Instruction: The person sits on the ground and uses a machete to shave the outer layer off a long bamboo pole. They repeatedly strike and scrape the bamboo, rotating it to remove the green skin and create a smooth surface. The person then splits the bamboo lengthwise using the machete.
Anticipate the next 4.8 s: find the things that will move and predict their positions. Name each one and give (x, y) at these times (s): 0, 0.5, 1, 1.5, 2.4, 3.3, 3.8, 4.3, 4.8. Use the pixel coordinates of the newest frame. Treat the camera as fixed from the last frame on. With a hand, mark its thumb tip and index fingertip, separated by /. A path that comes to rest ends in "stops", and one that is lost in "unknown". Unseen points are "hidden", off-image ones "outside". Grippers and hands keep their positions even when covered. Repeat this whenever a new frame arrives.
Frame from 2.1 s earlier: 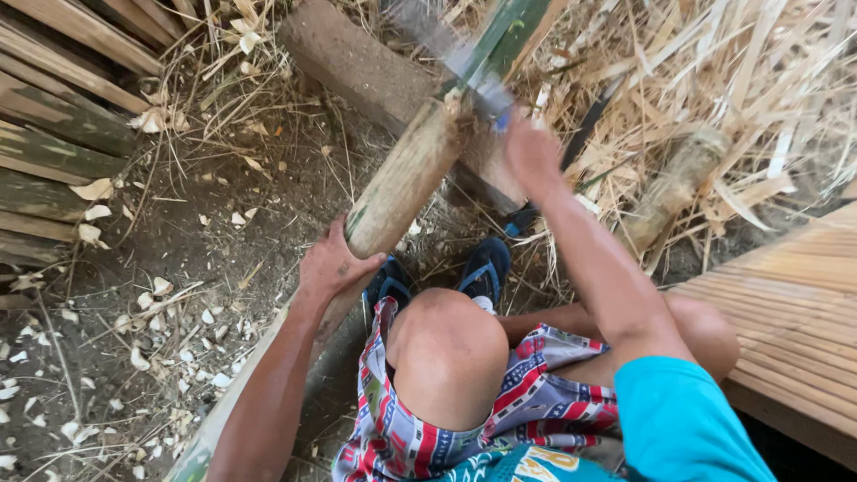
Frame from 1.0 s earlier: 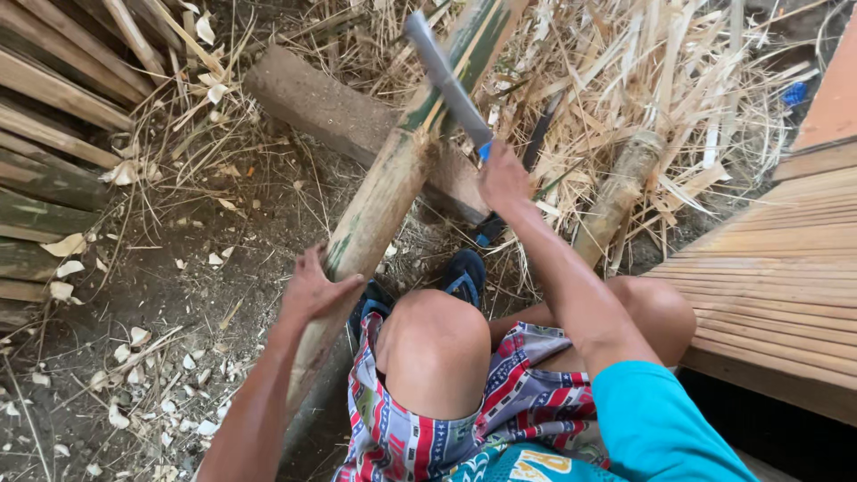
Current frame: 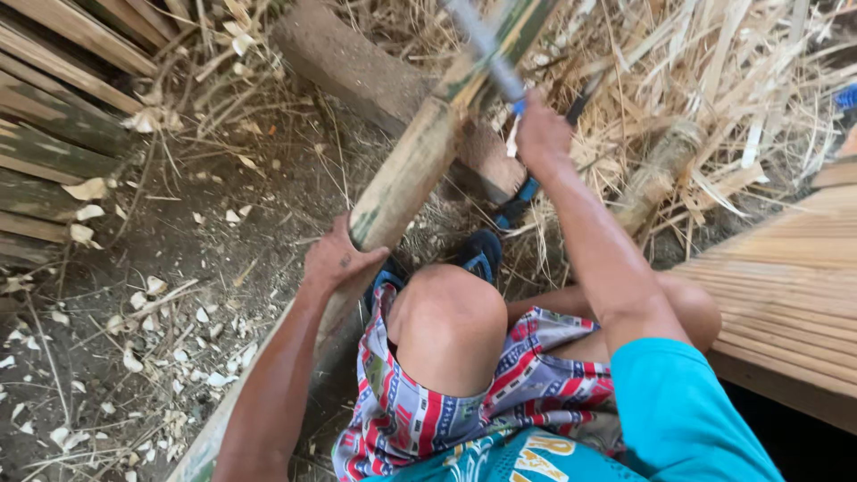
machete with blue handle: (491, 56) (435, 88) (570, 41) (440, 81) (436, 71) (484, 77) (430, 90) (518, 41) (418, 118)
left hand: (386, 255)/(343, 215) (387, 251)/(344, 210) (392, 251)/(367, 214) (385, 252)/(334, 201) (385, 244)/(337, 204) (380, 246)/(336, 202) (390, 243)/(347, 199) (396, 249)/(352, 205) (399, 253)/(355, 211)
right hand: (524, 113)/(528, 115) (492, 130)/(488, 120) (575, 120)/(601, 94) (488, 147)/(489, 126) (482, 127)/(485, 123) (510, 151)/(526, 128) (478, 155)/(478, 141) (541, 115)/(550, 91) (474, 173)/(471, 163)

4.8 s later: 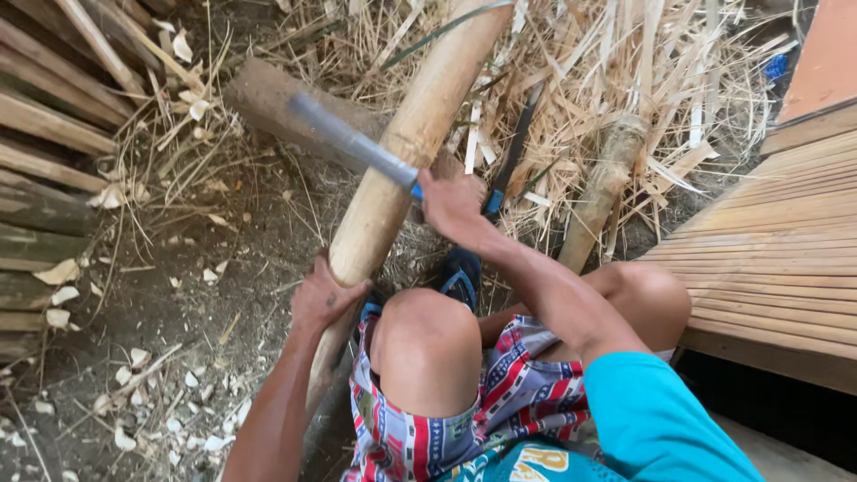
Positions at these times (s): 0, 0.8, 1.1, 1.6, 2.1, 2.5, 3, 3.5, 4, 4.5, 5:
long bamboo pole: (360, 246) (358, 243) (361, 244) (347, 246) (344, 243) (343, 246) (341, 243) (340, 242) (334, 241) (333, 250) (357, 238)
machete with blue handle: (370, 153) (366, 152) (434, 87) (380, 125) (390, 112) (371, 128) (382, 101) (336, 177) (336, 180) (424, 101) (362, 153)
left hand: (370, 285)/(322, 250) (369, 282)/(318, 243) (368, 281)/(319, 248) (346, 275)/(315, 258) (356, 278)/(306, 247) (356, 279)/(305, 249) (354, 277)/(300, 244) (351, 276)/(301, 246) (342, 269)/(301, 244) (342, 276)/(307, 253) (366, 274)/(320, 245)
right hand: (432, 197)/(429, 189) (434, 185)/(425, 172) (475, 141)/(475, 131) (425, 186)/(431, 160) (432, 169)/(438, 155) (425, 173)/(422, 158) (434, 147)/(436, 143) (410, 205)/(401, 191) (415, 193)/(414, 197) (457, 167)/(462, 148) (431, 201)/(428, 186)

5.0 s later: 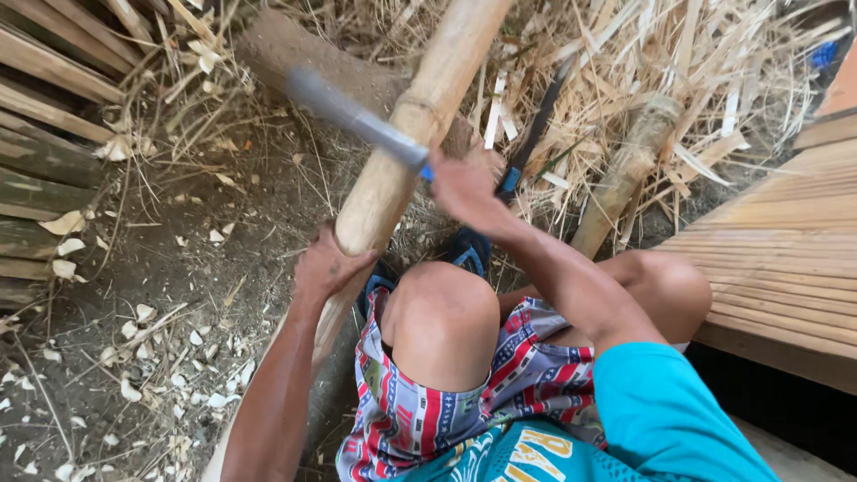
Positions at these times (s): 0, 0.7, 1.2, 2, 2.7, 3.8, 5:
machete with blue handle: (375, 131) (473, 55) (470, 51) (412, 97) (413, 86) (428, 63) (414, 69)
left hand: (375, 256)/(329, 225) (372, 264)/(325, 228) (367, 261)/(324, 223) (377, 261)/(333, 232) (346, 231)/(330, 230) (365, 250)/(323, 217) (378, 265)/(324, 226)
right hand: (444, 184)/(442, 169) (488, 111)/(493, 105) (491, 109)/(492, 97) (468, 152)/(467, 141) (457, 151)/(464, 132) (464, 129)/(469, 114) (457, 117)/(459, 109)

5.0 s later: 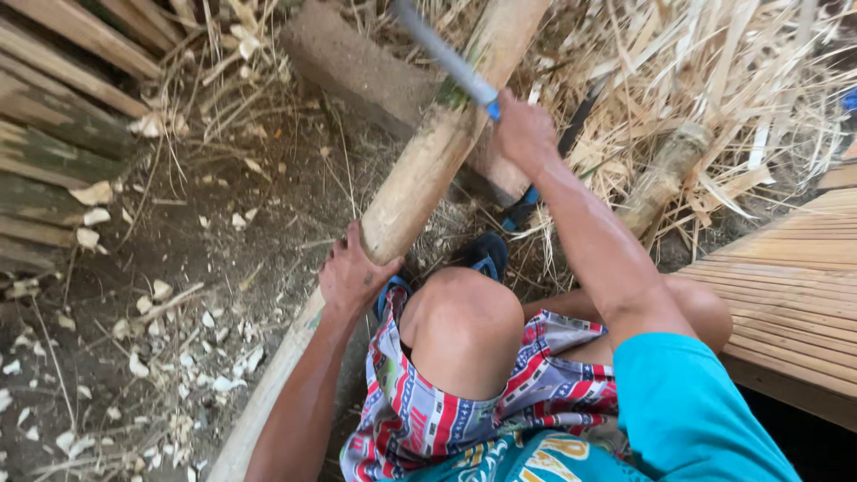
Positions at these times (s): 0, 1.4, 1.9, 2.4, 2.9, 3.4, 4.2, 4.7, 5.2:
long bamboo pole: (394, 225) (373, 227) (379, 230) (383, 230) (383, 229) (384, 231) (386, 235) (362, 217) (303, 235)
machete with blue handle: (458, 67) (413, 102) (437, 92) (431, 89) (420, 115) (448, 76) (414, 169) (395, 138) (354, 125)
left hand: (402, 262)/(351, 219) (380, 264)/(337, 230) (391, 268)/(338, 227) (395, 269)/(340, 229) (387, 270)/(345, 232) (390, 273)/(343, 230) (392, 274)/(344, 227) (378, 247)/(324, 211) (333, 271)/(291, 243)
right hand: (496, 119)/(499, 111) (472, 152)/(469, 134) (491, 130)/(494, 138) (489, 135)/(490, 102) (493, 151)/(484, 133) (491, 125)/(496, 124) (490, 179)/(489, 174) (448, 174)/(455, 147) (405, 140)/(401, 128)

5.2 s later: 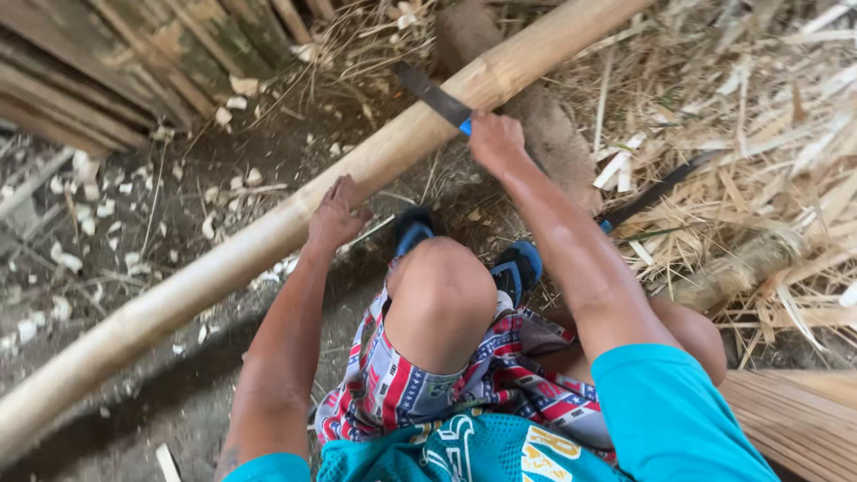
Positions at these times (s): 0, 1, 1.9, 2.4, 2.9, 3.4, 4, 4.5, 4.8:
long bamboo pole: (362, 171) (329, 196) (326, 171) (366, 165) (399, 193) (397, 193) (403, 188) (415, 183) (420, 179)
machete with blue handle: (443, 103) (366, 98) (367, 98) (466, 77) (507, 116) (435, 164) (430, 162) (446, 141) (442, 140)
left hand: (371, 212)/(350, 173) (308, 229)/(318, 203) (285, 186)/(273, 168) (372, 150)/(352, 142) (396, 215)/(382, 179) (394, 216)/(381, 171) (395, 215)/(374, 167) (410, 217)/(388, 162) (422, 210)/(402, 158)
right hand: (478, 132)/(479, 122) (402, 124)/(411, 111) (406, 143)/(408, 110) (465, 144)/(489, 124) (481, 181)/(510, 168) (500, 190)/(506, 181) (487, 191)/(485, 189) (494, 189)/(496, 167) (486, 191)/(488, 177)

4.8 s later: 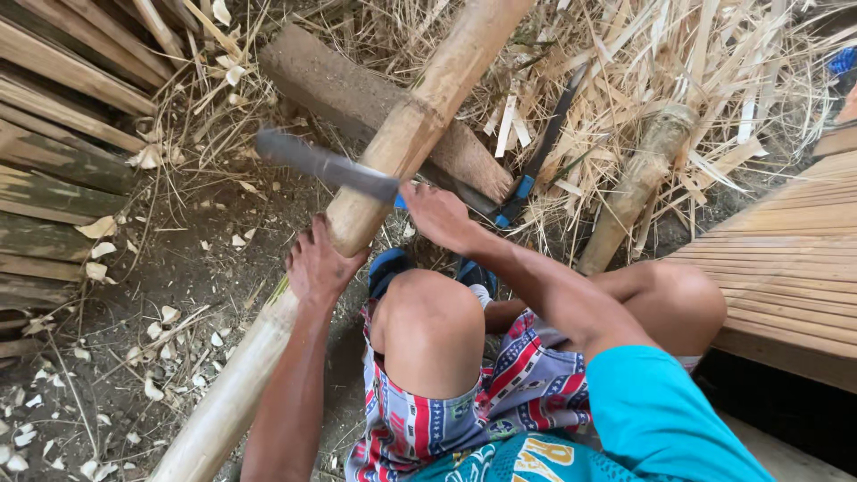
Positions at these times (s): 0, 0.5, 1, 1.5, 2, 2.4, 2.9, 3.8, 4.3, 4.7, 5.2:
long bamboo pole: (348, 225) (343, 217) (347, 227) (356, 221) (361, 221) (361, 217) (362, 227) (366, 228) (354, 228) (358, 221) (360, 225)
machete with blue handle: (347, 174) (365, 152) (421, 82) (404, 98) (435, 73) (409, 96) (459, 64) (520, 54) (425, 97) (408, 93) (508, 37)
right hand: (419, 200)/(413, 185) (435, 168)/(436, 164) (467, 146)/(468, 127) (460, 160)/(458, 134) (475, 137)/(480, 119) (463, 156)/(464, 134) (497, 116)/(497, 105) (533, 118)/(547, 98) (467, 159)/(476, 143) (462, 152)/(457, 131) (520, 88)/(524, 77)

